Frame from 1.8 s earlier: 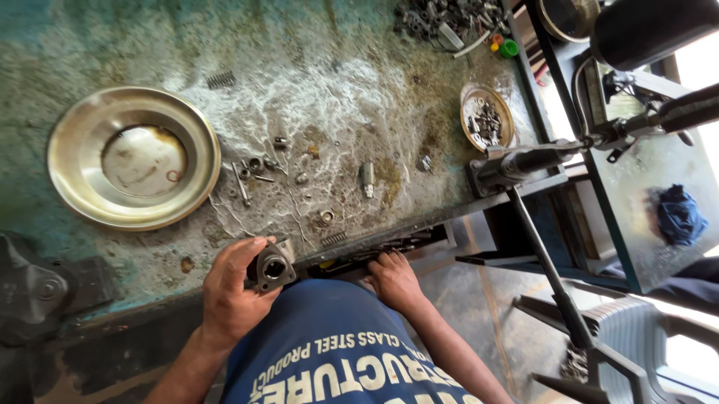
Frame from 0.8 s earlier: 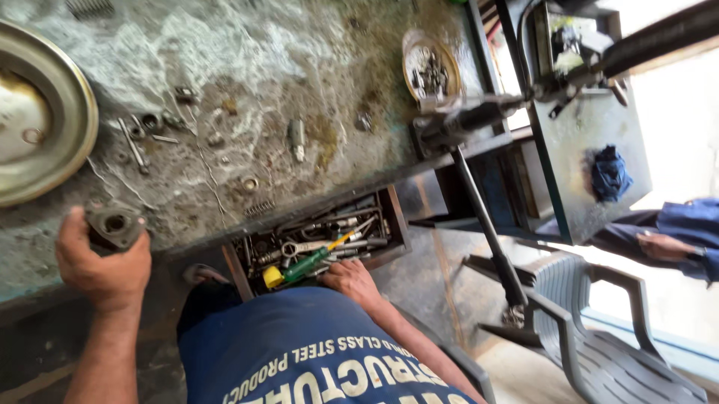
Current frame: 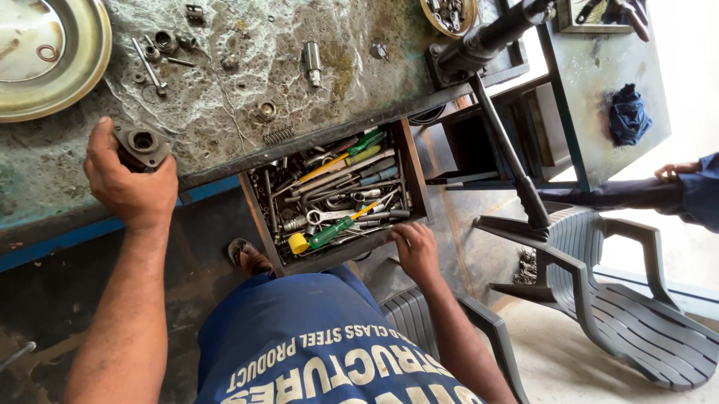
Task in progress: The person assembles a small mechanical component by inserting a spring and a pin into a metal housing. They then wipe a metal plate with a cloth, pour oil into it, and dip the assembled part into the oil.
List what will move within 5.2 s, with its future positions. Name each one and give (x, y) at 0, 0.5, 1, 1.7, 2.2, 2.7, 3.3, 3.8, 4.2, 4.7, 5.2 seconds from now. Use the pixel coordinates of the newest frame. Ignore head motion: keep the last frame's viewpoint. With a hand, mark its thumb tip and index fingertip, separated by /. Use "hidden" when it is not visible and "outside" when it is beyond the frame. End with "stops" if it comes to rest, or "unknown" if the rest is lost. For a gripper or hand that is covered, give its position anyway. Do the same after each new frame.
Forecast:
dark metal flanged housing: (143, 146) (127, 137) (154, 152) (209, 132) (123, 138) (161, 122) (161, 127) (168, 129) (166, 129) (174, 136) (170, 134)
thin steel rod tool: hidden hidden (352, 217) (269, 82) (150, 129) (197, 112) (194, 112) (191, 112) (203, 113) (216, 113) (211, 118)
drawer full of tools: (335, 196) (324, 98) stops
left hand: (152, 137)/(100, 102) (142, 130)/(84, 95) (180, 154)/(119, 117) (224, 146)/(201, 99) (142, 153)/(118, 110) (179, 141)/(154, 91) (182, 143)/(154, 95) (186, 146)/(162, 97) (187, 143)/(164, 99) (194, 149)/(169, 105) (192, 148)/(167, 102)
right hand: (392, 233)/(391, 228) (364, 231)/(357, 227) (365, 215)/(368, 207) (257, 102)/(257, 88) (132, 140)/(122, 122) (178, 118)/(168, 106) (173, 123)/(165, 108) (172, 123)/(163, 105) (173, 123)/(167, 113) (202, 129)/(201, 108) (198, 131)/(195, 112)

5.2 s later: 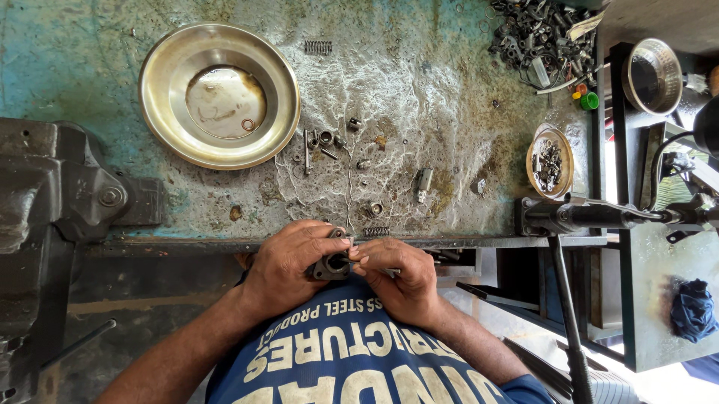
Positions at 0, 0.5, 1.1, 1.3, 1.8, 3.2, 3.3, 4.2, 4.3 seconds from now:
dark metal flanged housing: (333, 260) (334, 259) (332, 259) (332, 251) (340, 198) (332, 202) (331, 203) stops
thin steel rod tool: (373, 267) (377, 266) (371, 264) (369, 258) (379, 200) (368, 211) (368, 212) (371, 222) (370, 225)
left hand: (340, 272)/(344, 240) (342, 271)/(345, 240) (341, 272)/(343, 240) (344, 264)/(344, 231) (345, 212)/(350, 178) (339, 216)/(344, 185) stops
right hand: (356, 269)/(366, 262) (358, 268)/(369, 261) (355, 265)/(365, 260) (357, 258)/(367, 255) (368, 201)/(374, 198) (354, 208)/(363, 206) (354, 208)/(363, 206) (354, 218)/(359, 219) (353, 219)/(358, 219)

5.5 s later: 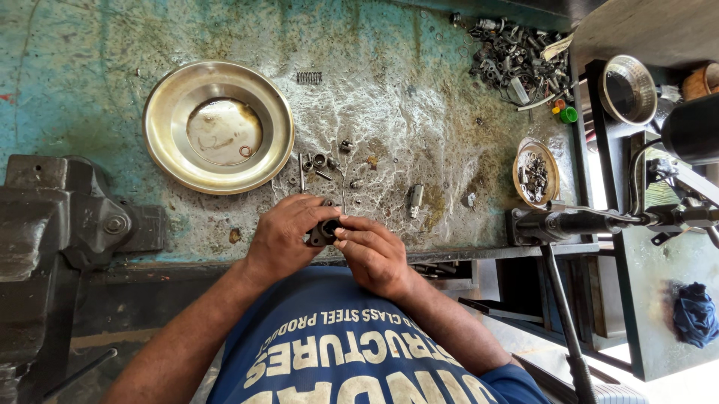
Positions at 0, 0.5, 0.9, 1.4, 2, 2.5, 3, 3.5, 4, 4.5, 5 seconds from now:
dark metal flanged housing: (326, 229) (323, 231) (319, 229) (344, 216) (358, 240) (349, 233) (333, 218) (332, 218) (330, 219) stops
thin steel rod tool: hidden (340, 239) (360, 243) (393, 208) (389, 197) (377, 214) (356, 238) (353, 240) (351, 240) stops
left hand: (335, 236)/(336, 209) (333, 238)/(332, 212) (335, 230)/(317, 207) (357, 244)/(346, 200) (368, 277)/(342, 182) (357, 260)/(348, 197) (347, 242)/(331, 194) (345, 243)/(330, 193) stops
right hand: (340, 243)/(341, 243) (343, 241)/(348, 242) (351, 246)/(361, 241) (392, 211)/(400, 203) (386, 200)/(396, 191) (372, 216)/(379, 210) (360, 249)/(363, 250) (349, 249)/(355, 247) (347, 249)/(354, 246) (344, 246)/(351, 243) (341, 246)/(348, 245)

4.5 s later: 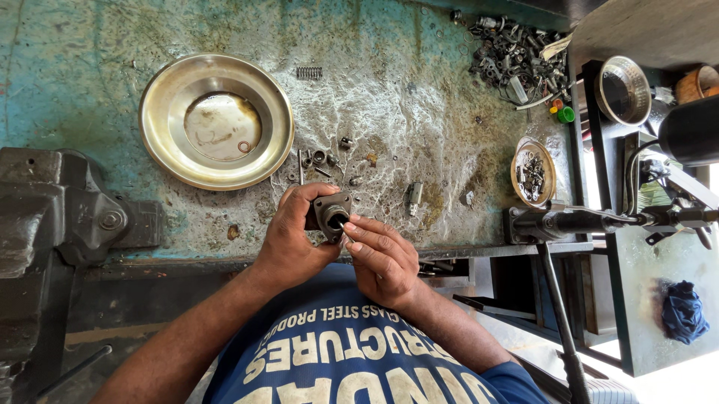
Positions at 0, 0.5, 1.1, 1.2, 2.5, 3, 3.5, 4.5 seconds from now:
left hand: (344, 240)/(330, 191) (342, 241)/(328, 192) (343, 247)/(327, 193) (343, 247)/(327, 193) (338, 245)/(325, 191) (335, 245)/(322, 193) stops

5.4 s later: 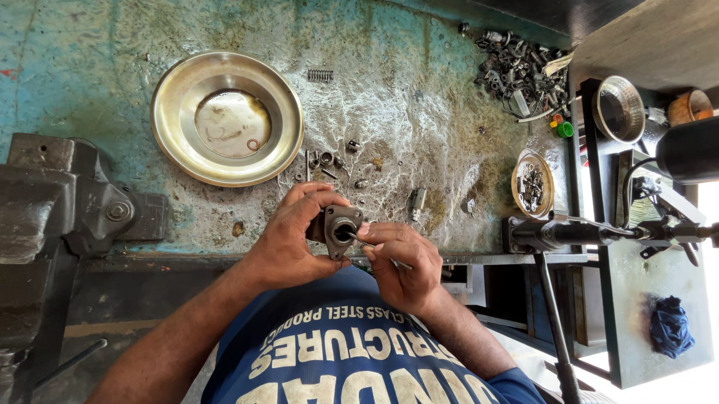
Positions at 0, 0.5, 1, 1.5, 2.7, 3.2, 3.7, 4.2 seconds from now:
right hand: (367, 246)/(379, 246) (362, 245)/(377, 244) (361, 246)/(373, 246) (359, 246)/(373, 247) (356, 242)/(365, 242) (361, 242)/(373, 244) stops

